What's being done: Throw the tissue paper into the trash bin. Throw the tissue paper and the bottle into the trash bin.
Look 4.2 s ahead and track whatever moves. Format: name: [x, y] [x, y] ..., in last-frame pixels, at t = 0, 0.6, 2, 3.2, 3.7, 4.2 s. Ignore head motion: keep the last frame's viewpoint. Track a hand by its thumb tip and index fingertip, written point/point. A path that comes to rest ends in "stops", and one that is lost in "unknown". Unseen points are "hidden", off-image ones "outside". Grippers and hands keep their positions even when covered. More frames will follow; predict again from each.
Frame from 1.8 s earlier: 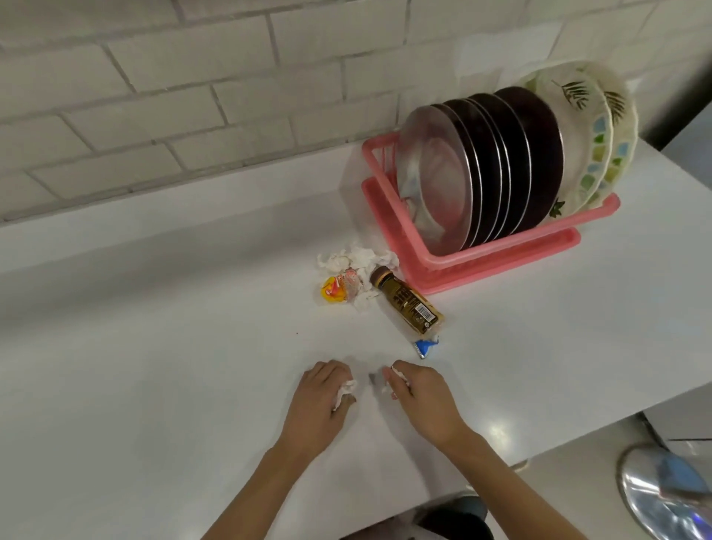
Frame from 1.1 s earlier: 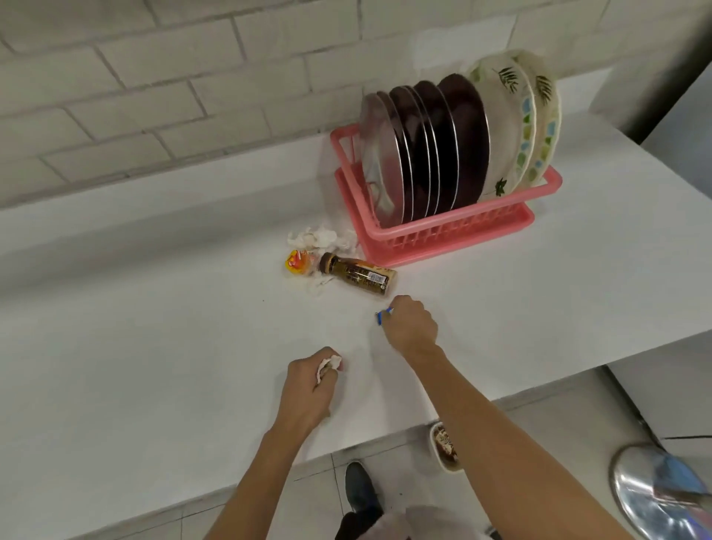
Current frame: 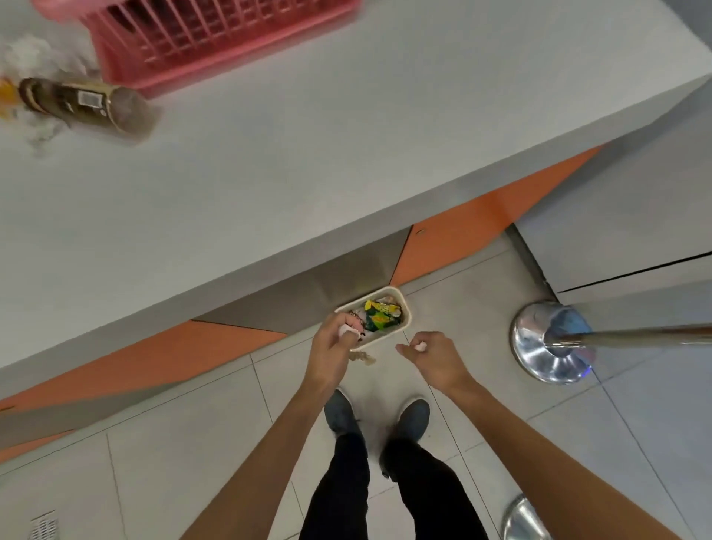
crumpled white tissue: [348, 331] [359, 312] [360, 324] stops
crumpled white tissue: [419, 346] hidden [376, 319] stops
brown drink bottle: [87, 105] [87, 105] [87, 105] [87, 105] [95, 114] [136, 109]
yellow and red wrapper with tissue: [8, 98] [8, 98] [8, 98] [8, 98] [13, 103] [21, 112]
left hand: [354, 334]/[364, 333] [365, 320]/[369, 313] [379, 347]/[383, 338] outside [41, 126]/[26, 104] [9, 116]/[3, 96]
right hand: [397, 347]/[411, 356] [393, 316]/[392, 318] [407, 346]/[405, 355] [52, 126]/[22, 83] [136, 137]/[80, 86] [142, 138]/[127, 74]

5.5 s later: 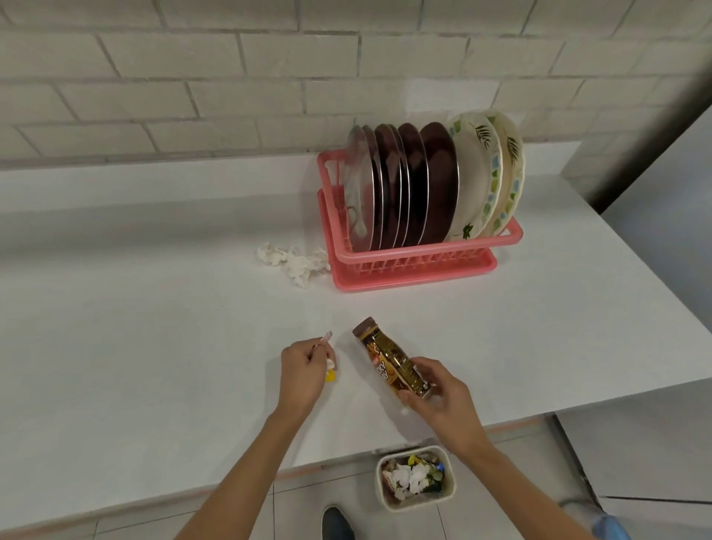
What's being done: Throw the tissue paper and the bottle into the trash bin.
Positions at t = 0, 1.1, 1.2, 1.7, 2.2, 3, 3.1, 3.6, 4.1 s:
brown drink bottle: [394, 360] outside outside outside outside outside [474, 539] [449, 489] [417, 483]
yellow and red wrapper with tissue: [330, 366] [469, 538] [468, 539] outside outside [406, 490] [407, 485] [407, 492] [407, 492]
left hand: [318, 345]/[332, 368] [490, 535]/[478, 529] outside/[478, 533] outside outside [419, 503]/[412, 492] [417, 496]/[410, 484] [398, 499]/[385, 472] [400, 506]/[384, 476]
right hand: [399, 395]/[407, 364] outside outside outside outside outside outside/[483, 529] [455, 497]/[456, 479] [423, 489]/[423, 475]

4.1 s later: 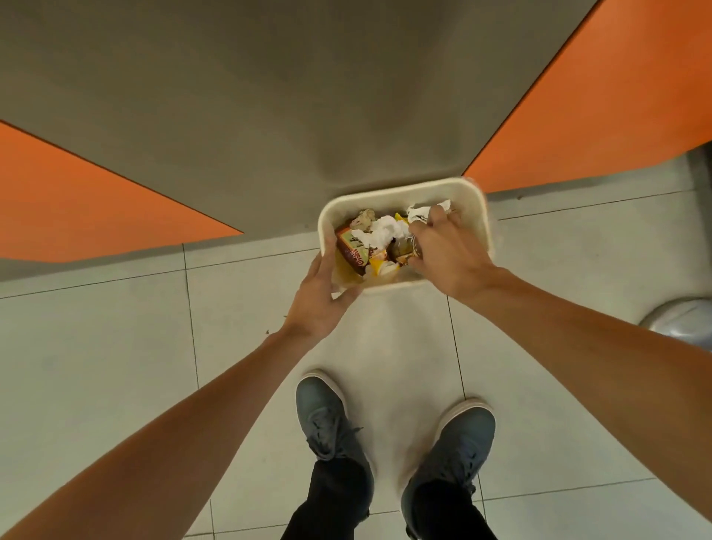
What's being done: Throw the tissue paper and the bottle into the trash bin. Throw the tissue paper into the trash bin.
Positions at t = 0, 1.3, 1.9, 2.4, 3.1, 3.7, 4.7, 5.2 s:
brown drink bottle: [404, 247] [416, 236] stops
left hand: [361, 284]/[331, 230] [335, 303]/[369, 303] unknown
right hand: [414, 256]/[419, 233] [473, 277]/[461, 283] unknown

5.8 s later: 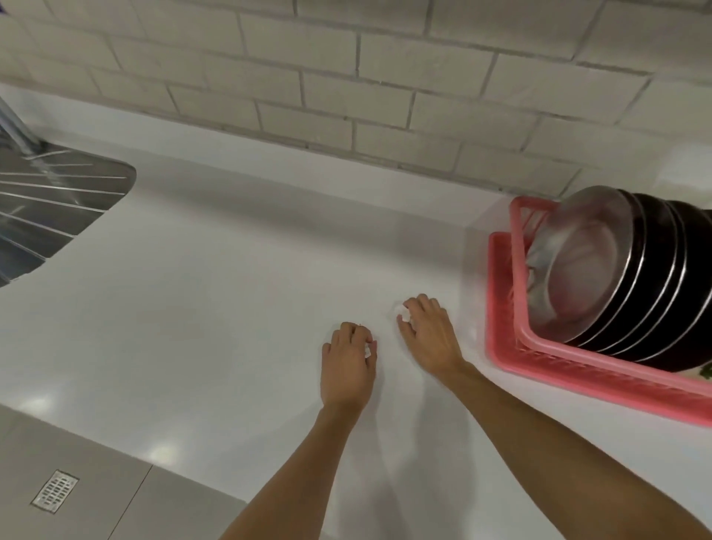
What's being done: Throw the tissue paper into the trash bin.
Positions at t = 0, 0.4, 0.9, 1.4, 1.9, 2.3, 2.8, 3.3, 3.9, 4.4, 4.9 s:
twisted white tissue: [367, 351] [365, 349] [363, 352] [396, 435] [439, 522] outside outside outside outside outside outside
small white tissue wad: [403, 313] [422, 340] [453, 379] [490, 445] [513, 525] outside outside outside outside outside outside
left hand: [367, 343]/[369, 343] [373, 331]/[366, 361] [362, 355]/[365, 362] [408, 421]/[397, 442] [469, 509]/[451, 539] outside outside outside outside outside outside
right hand: [405, 316]/[405, 313] [413, 331]/[417, 341] [456, 383]/[440, 374] [493, 444]/[478, 444] [499, 513]/outside outside outside outside outside outside outside

